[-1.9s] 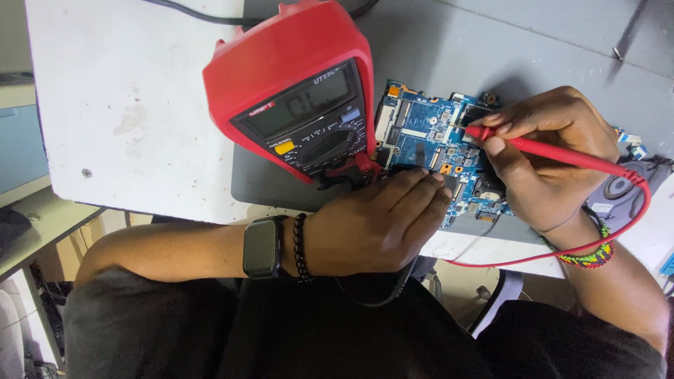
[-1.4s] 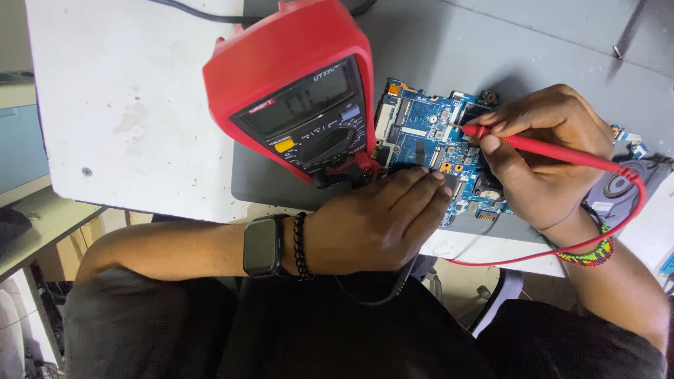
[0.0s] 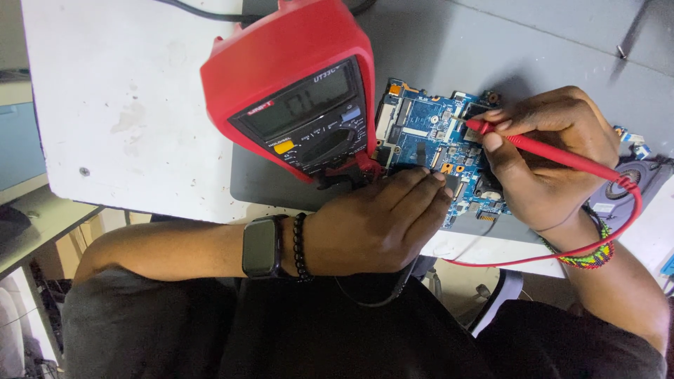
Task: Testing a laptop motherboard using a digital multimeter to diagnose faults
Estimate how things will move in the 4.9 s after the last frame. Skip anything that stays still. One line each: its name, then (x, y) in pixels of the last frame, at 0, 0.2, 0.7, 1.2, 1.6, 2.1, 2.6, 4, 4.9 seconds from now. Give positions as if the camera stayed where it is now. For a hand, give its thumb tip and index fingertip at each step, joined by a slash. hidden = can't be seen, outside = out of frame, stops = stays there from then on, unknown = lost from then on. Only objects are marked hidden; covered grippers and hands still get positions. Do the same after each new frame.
red multimeter probe: (543, 151) (543, 151) (543, 151) (543, 151) (543, 151) (544, 151) (547, 162) (526, 167) (526, 167)
right hand: (490, 125)/(507, 130) (490, 123)/(508, 128) (492, 125)/(508, 129) (491, 125)/(507, 129) (491, 122)/(508, 130) (491, 126)/(509, 130) (492, 134)/(509, 143) (468, 140)/(487, 147) (467, 142)/(486, 146)

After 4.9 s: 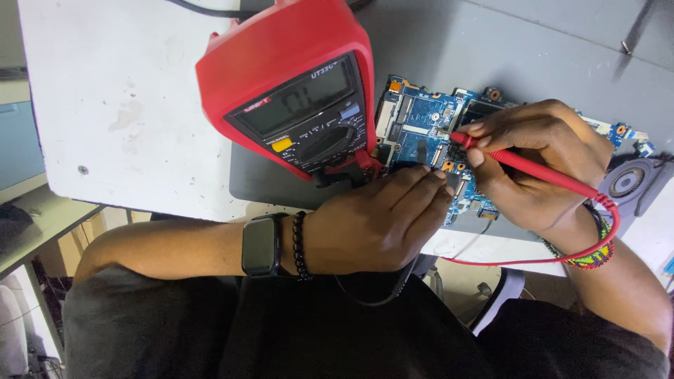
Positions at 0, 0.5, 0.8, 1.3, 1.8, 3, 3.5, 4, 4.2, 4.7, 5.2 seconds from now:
red multimeter probe: (527, 165) (526, 168) (525, 168) (524, 167) (524, 168) (524, 170) (524, 172) (522, 171) (524, 172) (525, 172) (509, 250)
black multimeter probe: hidden hidden hidden hidden hidden hidden hidden hidden hidden (405, 275) (434, 279)
left hand: (443, 212)/(446, 191) (442, 209)/(445, 192) (441, 210)/(445, 190) (444, 210)/(445, 190) (443, 211)/(446, 192) (443, 212)/(446, 191) (439, 213)/(446, 191) (443, 212)/(445, 190) (443, 211)/(444, 193) (438, 214)/(446, 194) (438, 260)/(462, 238)
right hand: (466, 139)/(486, 144) (464, 140)/(485, 147) (462, 139)/(485, 147) (465, 139)/(486, 146) (466, 141)/(483, 146) (464, 140)/(483, 148) (465, 146)/(481, 148) (463, 142)/(480, 150) (466, 143)/(479, 151) (466, 146)/(482, 148) (465, 306)/(458, 252)

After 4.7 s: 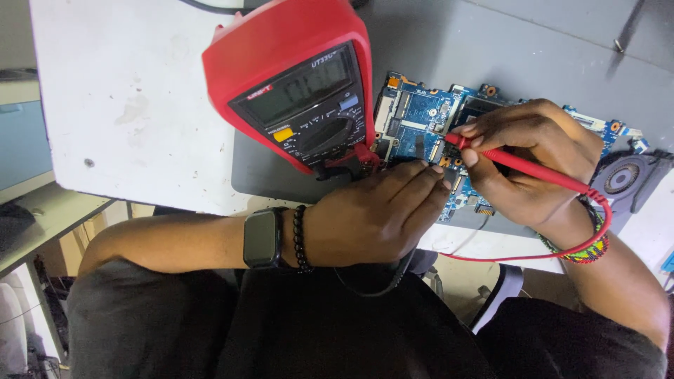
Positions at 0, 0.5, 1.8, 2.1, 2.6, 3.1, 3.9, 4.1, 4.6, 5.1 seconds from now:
red multimeter probe: (519, 164) (504, 237) (552, 284) (549, 280) (552, 287) (556, 279) (568, 276) (571, 285) (563, 285) (563, 307)
black multimeter probe: (403, 265) (431, 268) (542, 289) (535, 283) (543, 294) (550, 293) (562, 289) (570, 296) (556, 307) (545, 332)
left hand: (435, 205)/(443, 186) (435, 250)/(458, 227) outside outside outside outside outside outside outside outside
right hand: (462, 139)/(478, 141) (461, 293)/(454, 240) (514, 277)/(530, 271) (510, 273)/(522, 267) (514, 283)/(523, 275) (514, 284)/(523, 272) (527, 279)/(532, 269) (531, 288)/(537, 275) (528, 293)/(518, 282) (523, 321)/(518, 306)

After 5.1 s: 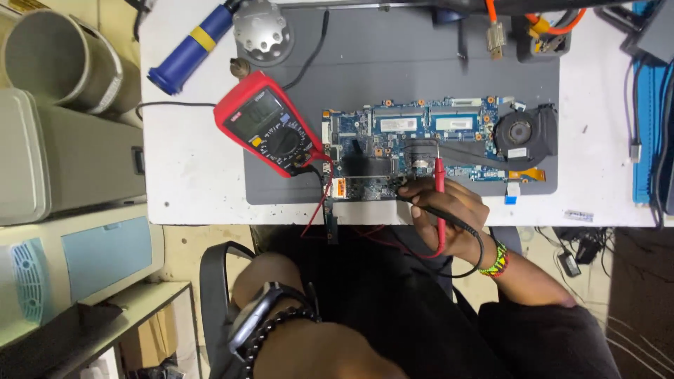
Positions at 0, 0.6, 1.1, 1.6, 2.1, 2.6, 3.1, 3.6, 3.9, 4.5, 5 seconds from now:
red multimeter probe: (439, 189) (447, 183) (426, 186) (582, 203) (567, 179) (555, 162) (579, 154) (539, 78) (556, 67) (543, 83) (545, 82)
black multimeter probe: (437, 212) (430, 199) (372, 204) (321, 181) (340, 183) (349, 177) (347, 176) (354, 164) (354, 162) (353, 166) (356, 162)
left hand: outside (385, 198)/(383, 185) (388, 201)/(402, 185) (344, 179)/(343, 163) (359, 181)/(361, 154) (367, 172)/(363, 146) (364, 168)/(363, 142) (369, 159)/(371, 138) stops
right hand: (417, 205)/(417, 202) (435, 195)/(424, 182) (408, 206)/(404, 195) (608, 226)/(559, 234) (594, 223)/(583, 217) (569, 176)/(558, 192) (569, 140)/(569, 139) (512, 80)/(512, 80) (529, 69)/(527, 75) (513, 81)/(514, 93) (519, 77)/(514, 96)

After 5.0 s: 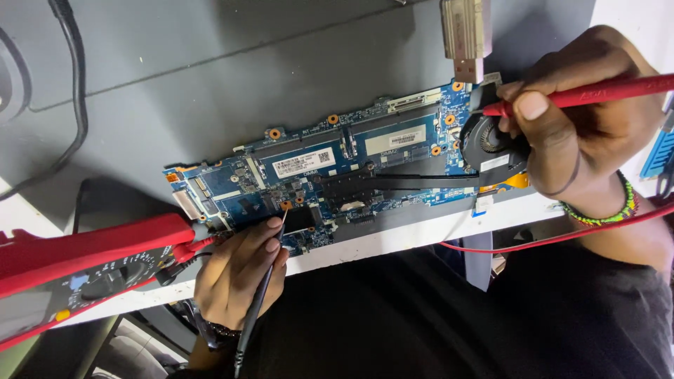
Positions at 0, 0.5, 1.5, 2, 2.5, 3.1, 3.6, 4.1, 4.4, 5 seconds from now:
red multimeter probe: (581, 96) (575, 101) (567, 105) (568, 105) (562, 106) (569, 106) (563, 106) (566, 106) (566, 105) (572, 105)
right hand: (528, 86)/(515, 103) (521, 94)/(519, 94) (505, 98)/(506, 97) (502, 100)/(505, 97) (500, 101)/(501, 103) (497, 100)/(506, 101) (499, 101)/(506, 103) (499, 103)/(510, 104) (503, 102)/(504, 103) (506, 103)/(505, 107)

